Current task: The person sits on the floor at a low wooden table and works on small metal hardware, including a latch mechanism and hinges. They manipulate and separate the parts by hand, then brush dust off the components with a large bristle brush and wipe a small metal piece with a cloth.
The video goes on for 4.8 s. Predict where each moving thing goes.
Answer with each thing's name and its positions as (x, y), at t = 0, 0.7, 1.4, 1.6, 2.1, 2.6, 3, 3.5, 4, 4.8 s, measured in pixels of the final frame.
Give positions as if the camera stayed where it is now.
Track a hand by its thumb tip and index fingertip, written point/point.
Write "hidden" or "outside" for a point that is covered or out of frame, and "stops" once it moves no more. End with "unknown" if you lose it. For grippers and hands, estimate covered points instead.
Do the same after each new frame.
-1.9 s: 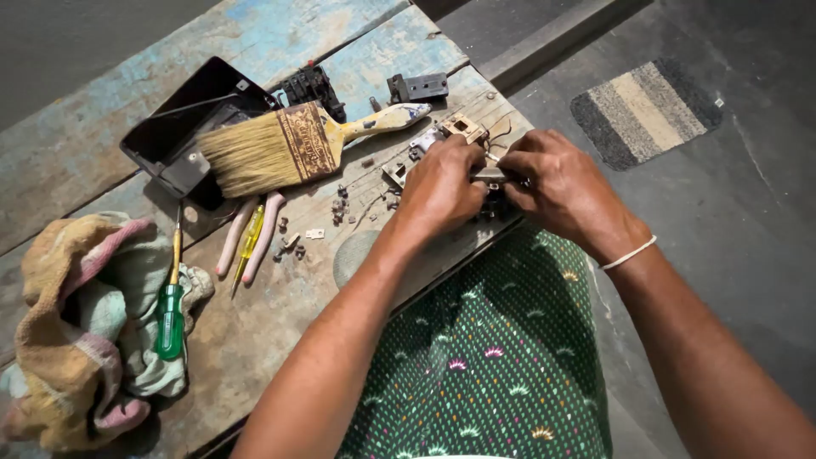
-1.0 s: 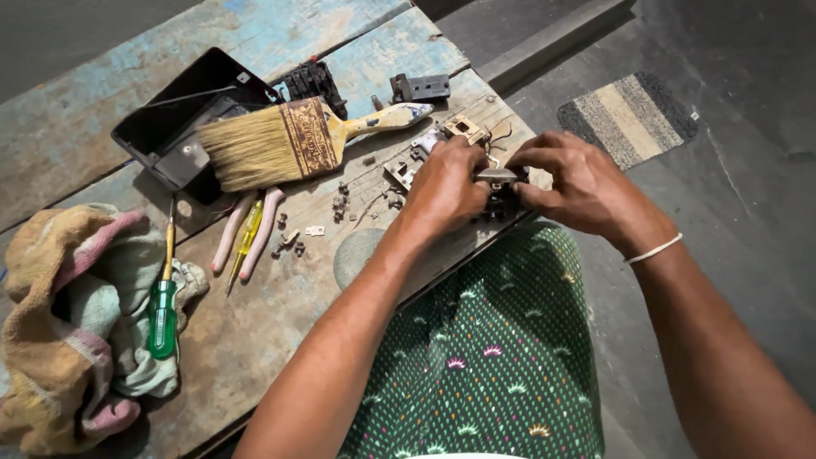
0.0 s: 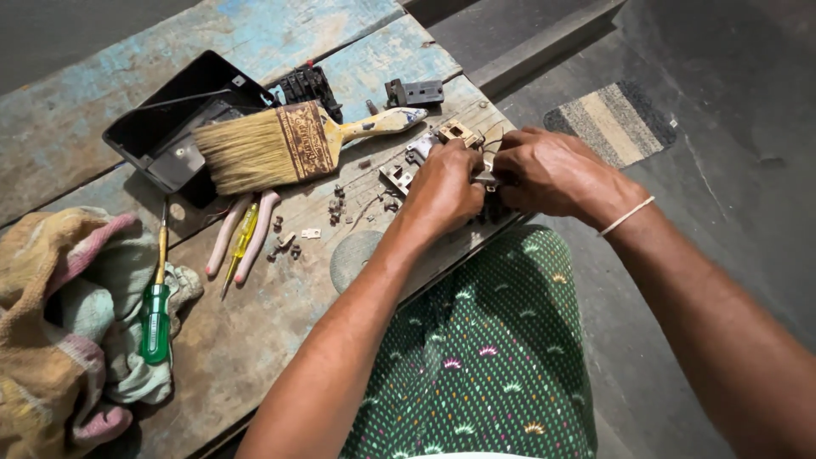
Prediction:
left hand: (468, 188)/(481, 170) (470, 191)/(478, 171) (469, 195)/(479, 175) (471, 195)/(479, 173) (473, 195)/(480, 171) (452, 178)/(467, 165) (465, 180)/(467, 161) (463, 190)/(476, 170) (460, 190)/(483, 168) (470, 190)/(479, 176)

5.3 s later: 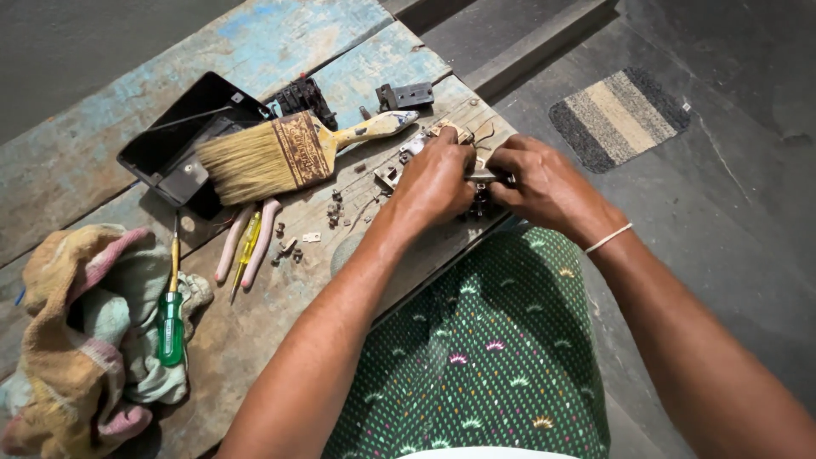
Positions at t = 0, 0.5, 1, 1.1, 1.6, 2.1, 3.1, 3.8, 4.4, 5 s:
right hand: (491, 188)/(493, 169) (492, 189)/(486, 170) (490, 187)/(489, 171) (491, 188)/(488, 171) (488, 193)/(487, 169) (489, 185)/(480, 170) (489, 186)/(483, 170) (486, 186)/(484, 172) (522, 165)/(512, 153) (501, 192)/(492, 164)

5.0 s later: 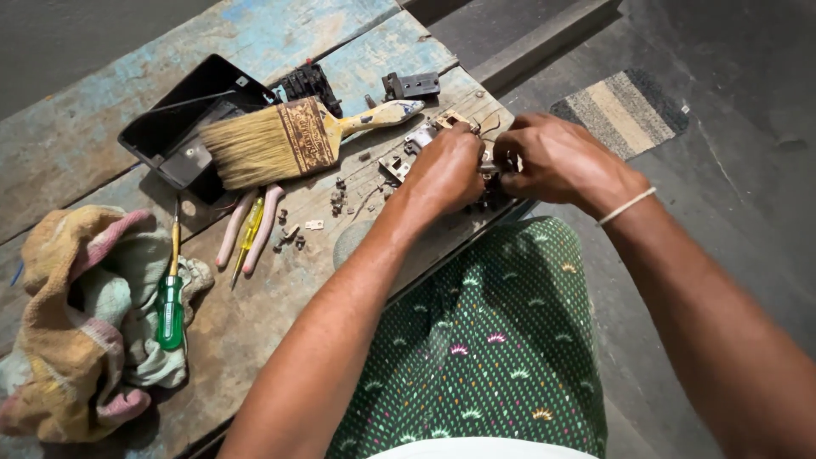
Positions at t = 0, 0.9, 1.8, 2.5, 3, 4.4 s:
left hand: (461, 175)/(471, 166) (467, 172)/(476, 161) (471, 171)/(480, 161) (467, 182)/(464, 145) (470, 167)/(473, 141) (471, 176)/(477, 166)
right hand: (509, 184)/(501, 156) (497, 173)/(499, 163) (501, 178)/(499, 153) (498, 173)/(493, 151) (511, 173)/(506, 151) (508, 175)/(504, 160)

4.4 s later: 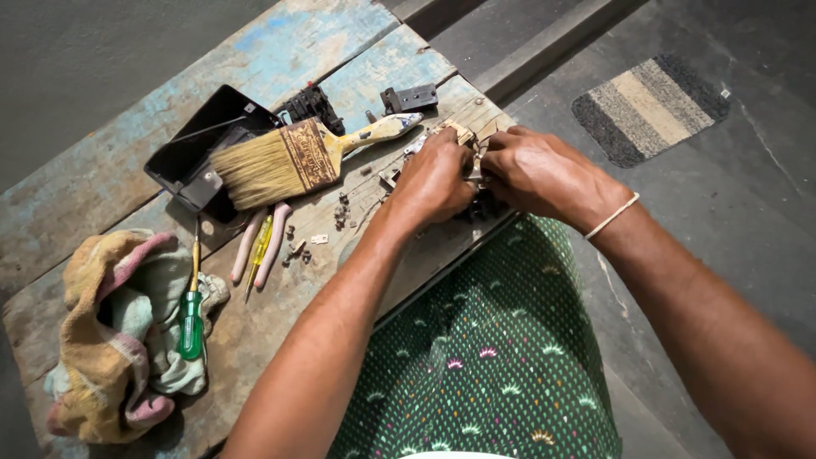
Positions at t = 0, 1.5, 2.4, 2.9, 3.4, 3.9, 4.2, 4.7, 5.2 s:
left hand: (458, 187)/(465, 176) (464, 185)/(467, 167) (464, 188)/(470, 171) (463, 188)/(473, 163) (460, 184)/(463, 152) (448, 180)/(446, 163) (456, 189)/(461, 168) (460, 181)/(459, 174) (465, 186)/(457, 180)

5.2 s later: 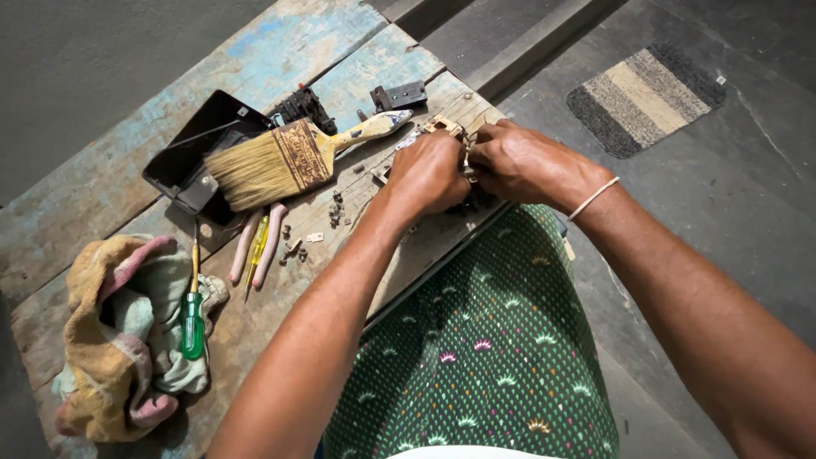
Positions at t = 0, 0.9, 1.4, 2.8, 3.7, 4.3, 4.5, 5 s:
left hand: (453, 181)/(446, 176) (449, 186)/(453, 157) (453, 182)/(459, 164) (451, 185)/(458, 161) (461, 189)/(452, 163) stops
right hand: (473, 174)/(468, 165) (475, 178)/(474, 168) (489, 185)/(475, 163) (467, 174)/(471, 166) (481, 165)/(478, 160) (472, 165)/(476, 154) (476, 157)/(483, 156) (476, 163)/(482, 156)

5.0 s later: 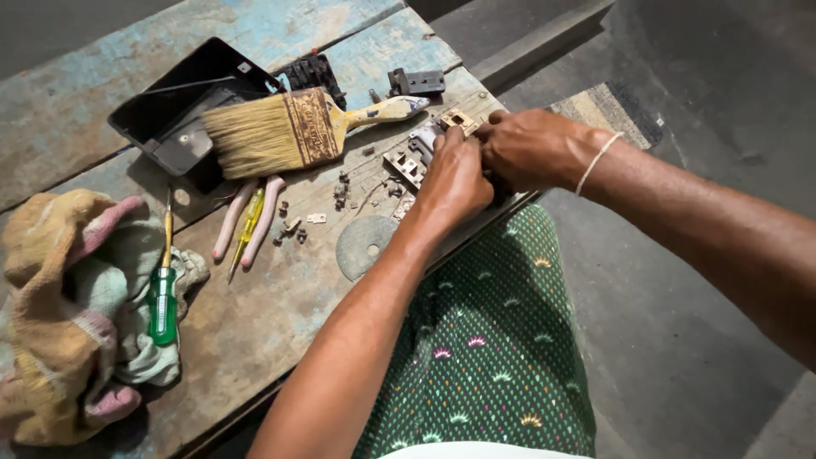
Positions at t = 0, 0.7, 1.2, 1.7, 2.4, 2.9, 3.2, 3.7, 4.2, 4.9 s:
left hand: (476, 187)/(473, 161) (478, 182)/(477, 160) (476, 178)/(480, 158) (474, 178)/(479, 160) (474, 181)/(483, 160) (484, 188)/(485, 148) (463, 174)/(473, 154) (476, 186)/(483, 159) (472, 185)/(483, 162) (474, 177)/(483, 168)
right hand: (505, 167)/(509, 162) (508, 166)/(517, 163) (505, 177)/(503, 162) (504, 171)/(512, 162) (503, 175)/(503, 162) (502, 179)/(501, 163) (505, 178)/(501, 163) (505, 182)/(497, 161) (503, 183)/(497, 166) (523, 180)/(516, 148)

